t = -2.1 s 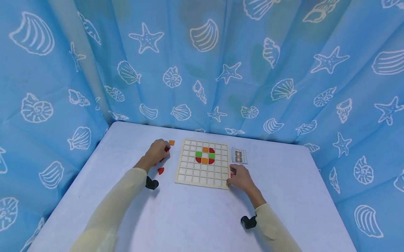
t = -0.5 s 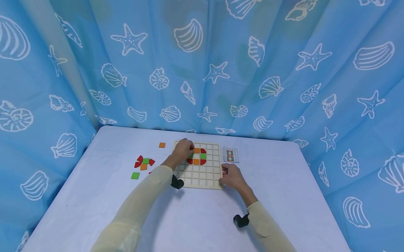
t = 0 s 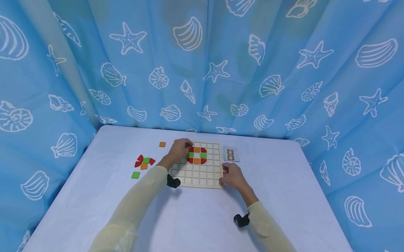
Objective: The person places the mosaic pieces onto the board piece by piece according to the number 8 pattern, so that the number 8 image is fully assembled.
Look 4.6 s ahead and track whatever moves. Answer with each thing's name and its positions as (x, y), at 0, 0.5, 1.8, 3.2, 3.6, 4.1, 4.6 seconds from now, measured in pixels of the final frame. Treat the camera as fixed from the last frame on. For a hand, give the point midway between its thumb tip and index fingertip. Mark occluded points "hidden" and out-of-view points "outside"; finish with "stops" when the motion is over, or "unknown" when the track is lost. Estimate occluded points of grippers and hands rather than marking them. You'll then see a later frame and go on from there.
orange square tile: (144, 167) (144, 167) (144, 167) (146, 167) (162, 165) (187, 164) (195, 166)
left hand: (195, 146) (195, 146) (145, 158) (155, 168) (169, 164) (194, 163) (201, 165)

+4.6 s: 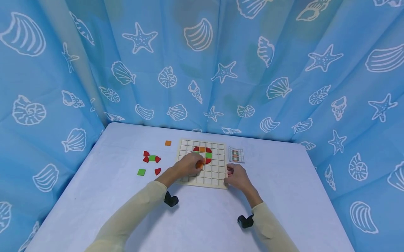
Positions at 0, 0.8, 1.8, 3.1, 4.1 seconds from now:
red quarter-circle tile: (146, 154) (146, 154) (146, 154) (151, 150) (192, 162)
left hand: (206, 164) (206, 164) (152, 157) (161, 150) (199, 163)

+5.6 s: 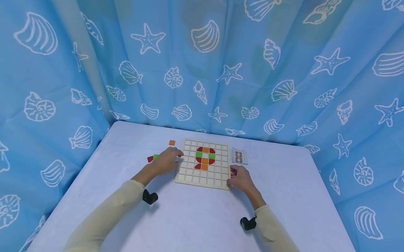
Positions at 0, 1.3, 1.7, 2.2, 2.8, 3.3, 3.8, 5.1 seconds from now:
green square tile: (156, 157) (156, 155) (157, 152) (165, 152) (192, 170) (196, 172) stops
left hand: (186, 158) (163, 155) (165, 153) (173, 152) (198, 169) (203, 171) (204, 170) (169, 159)

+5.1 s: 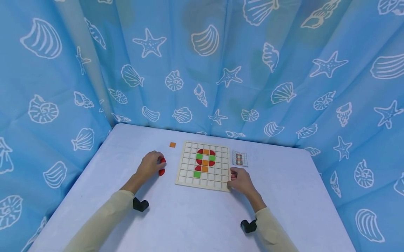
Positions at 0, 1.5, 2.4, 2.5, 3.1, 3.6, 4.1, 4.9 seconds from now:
red quarter-circle tile: (163, 161) (169, 162) (171, 161) (171, 161) (182, 164) (184, 171) (184, 172) (186, 173)
left hand: (170, 161) (177, 161) (179, 157) (179, 157) (190, 159) (192, 167) (194, 169) (196, 170)

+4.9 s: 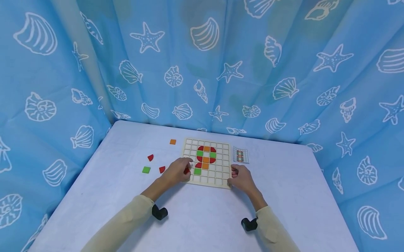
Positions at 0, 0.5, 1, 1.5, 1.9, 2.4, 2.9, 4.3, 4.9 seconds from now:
red quarter-circle tile: (187, 170) (196, 176) stops
green square tile: (146, 169) (146, 169) (146, 169) (146, 169) (146, 170) (146, 170) (152, 167) (169, 155) (169, 155)
left hand: (196, 167) (205, 174) (205, 174) (201, 170) (174, 164) (154, 171) (160, 167) (181, 144) (183, 145)

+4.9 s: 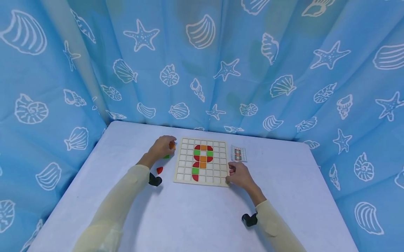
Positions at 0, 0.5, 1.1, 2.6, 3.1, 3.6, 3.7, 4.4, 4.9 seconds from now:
orange square tile: (172, 145) (193, 151) (202, 173) (202, 178) stops
left hand: (180, 145) (200, 151) (209, 171) (171, 163) (156, 158) (159, 159) (159, 158) (160, 159) (164, 162)

